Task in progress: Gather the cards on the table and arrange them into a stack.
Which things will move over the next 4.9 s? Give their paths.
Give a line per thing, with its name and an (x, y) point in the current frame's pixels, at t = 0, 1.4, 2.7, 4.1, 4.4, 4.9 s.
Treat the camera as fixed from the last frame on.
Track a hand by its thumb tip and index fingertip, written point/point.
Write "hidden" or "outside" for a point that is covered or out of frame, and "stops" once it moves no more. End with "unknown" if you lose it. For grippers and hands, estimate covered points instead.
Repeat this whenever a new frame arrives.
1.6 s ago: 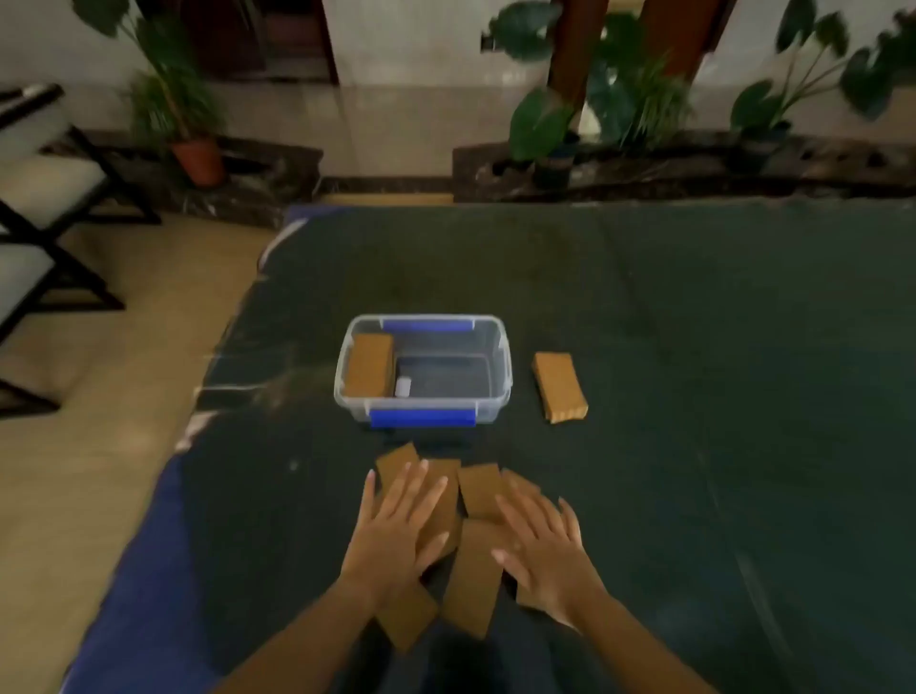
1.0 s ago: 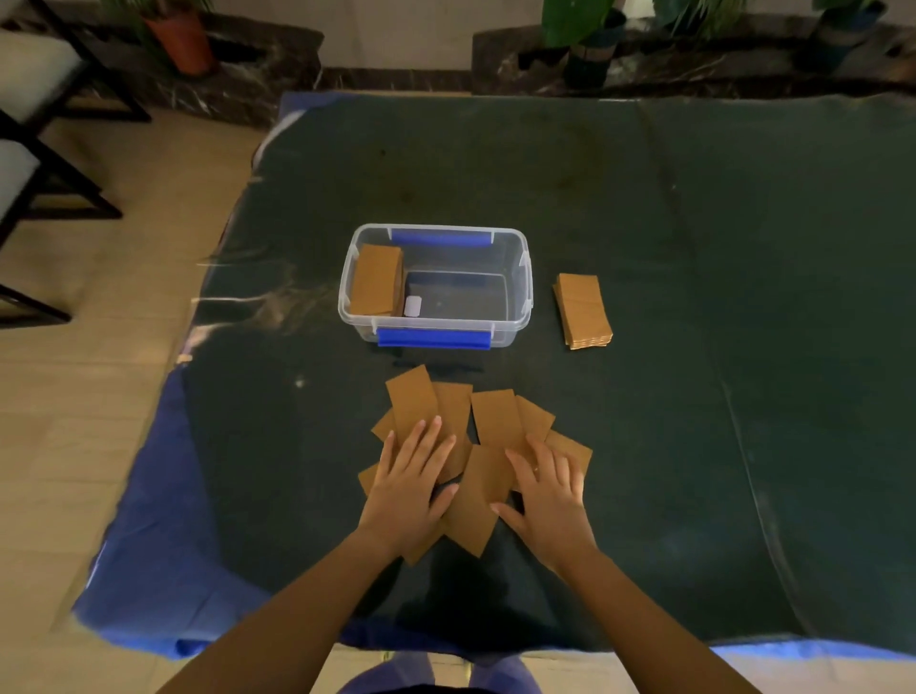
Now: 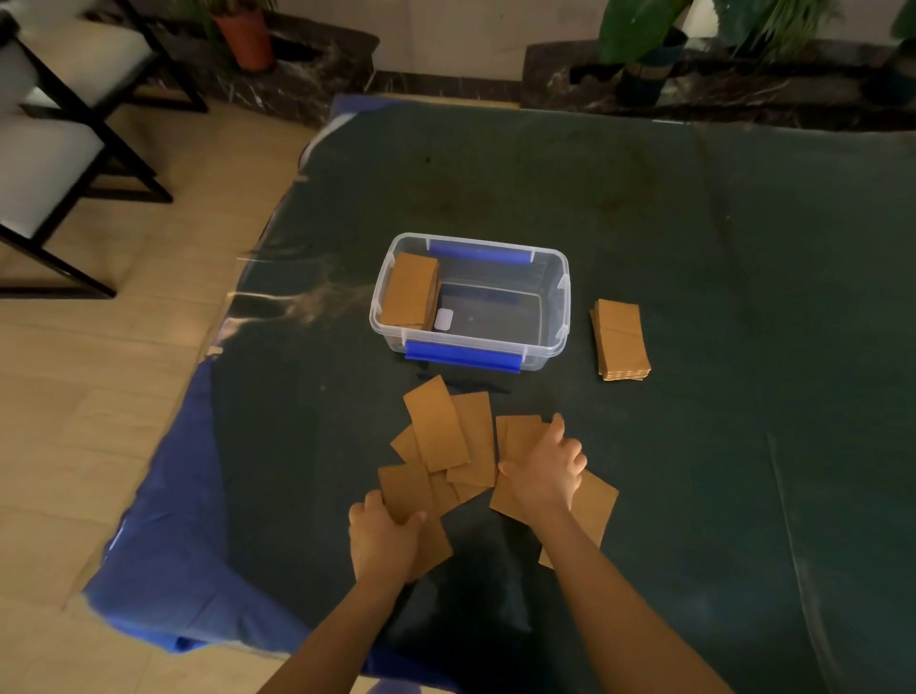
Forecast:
loose brown cardboard cards: (479, 472) (485, 445) (574, 438) (635, 329) (626, 322) (631, 338)
left hand: (420, 512)/(383, 497) (448, 451)/(420, 410) (551, 431)/(539, 403) (656, 318)/(631, 303) (629, 325)/(596, 299) (651, 338)/(612, 326)
right hand: (504, 463)/(562, 414) (505, 435)/(522, 418) (619, 397)/(601, 394) (649, 319)/(668, 297) (637, 311)/(653, 298) (642, 327)/(643, 323)

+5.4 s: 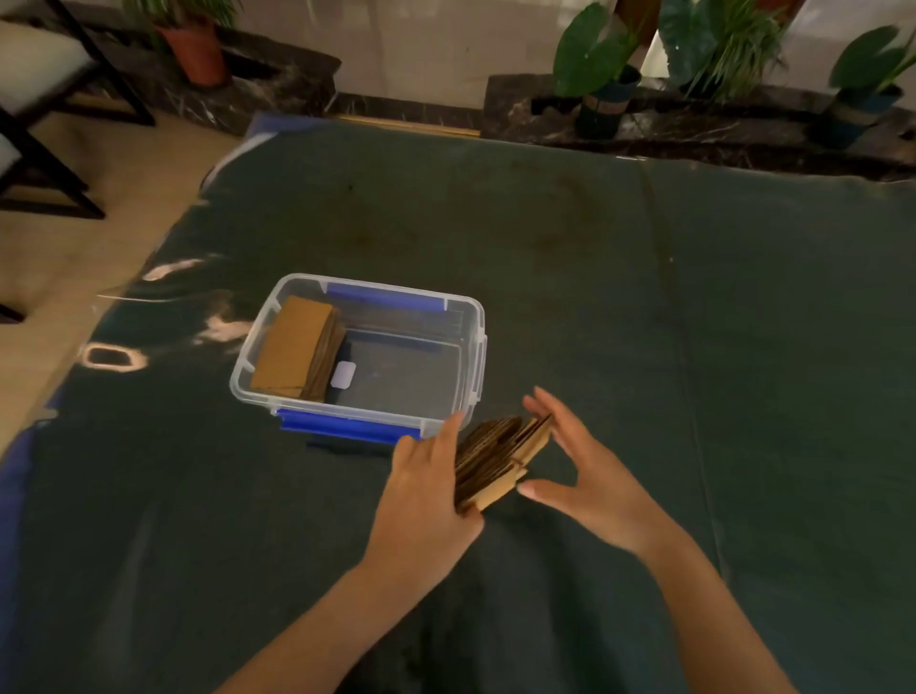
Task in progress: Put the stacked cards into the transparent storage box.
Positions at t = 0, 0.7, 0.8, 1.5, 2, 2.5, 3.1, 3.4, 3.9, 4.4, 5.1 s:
loose brown cardboard cards: (497, 458) (373, 525) (354, 534) (359, 528) (363, 525) (360, 530) (359, 523) (360, 520) (366, 520) (390, 510) (432, 347)
left hand: (487, 497)/(462, 403) (362, 588)/(345, 466) (341, 608)/(308, 475) (367, 575)/(288, 472) (341, 562)/(310, 486) (346, 570)/(295, 479) (334, 559)/(315, 483) (331, 549)/(323, 490) (338, 551)/(328, 495) (371, 551)/(367, 469) (435, 391)/(411, 340)
right hand: (517, 493)/(531, 390) (390, 553)/(407, 473) (389, 554)/(408, 472) (382, 554)/(392, 484) (400, 537)/(402, 478) (396, 546)/(410, 475) (395, 536)/(398, 478) (406, 528)/(395, 485) (410, 533)/(400, 495) (443, 518)/(422, 481) (445, 341)/(428, 320)

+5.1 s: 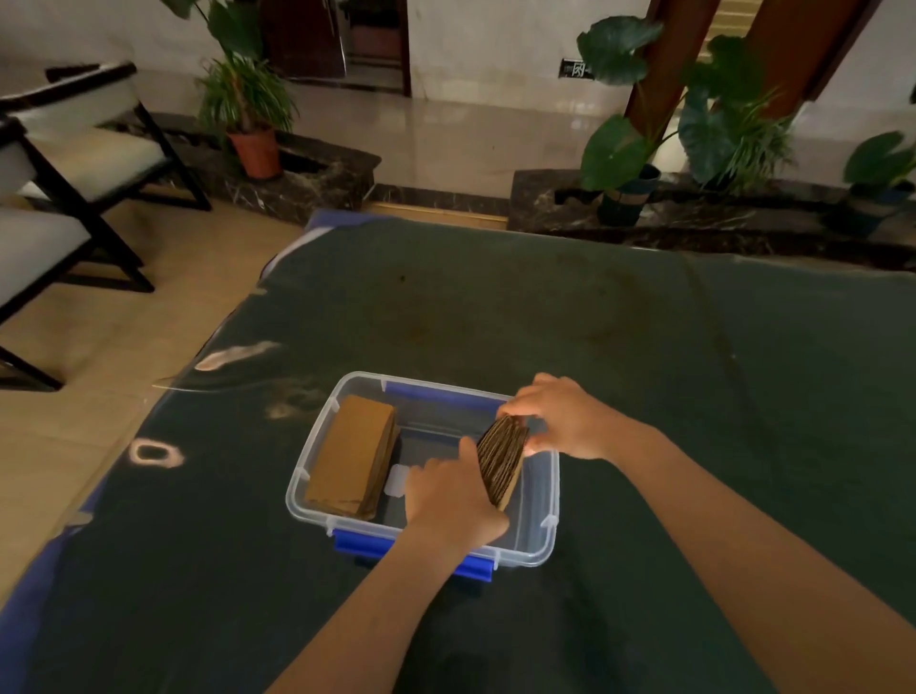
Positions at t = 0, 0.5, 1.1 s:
loose brown cardboard cards: (501, 458) (512, 483) (511, 483)
left hand: (507, 511)/(478, 449) (536, 485)/(487, 481) (520, 497)/(491, 485)
right hand: (516, 452)/(496, 426) (523, 430)/(501, 427) (506, 458)/(503, 416)

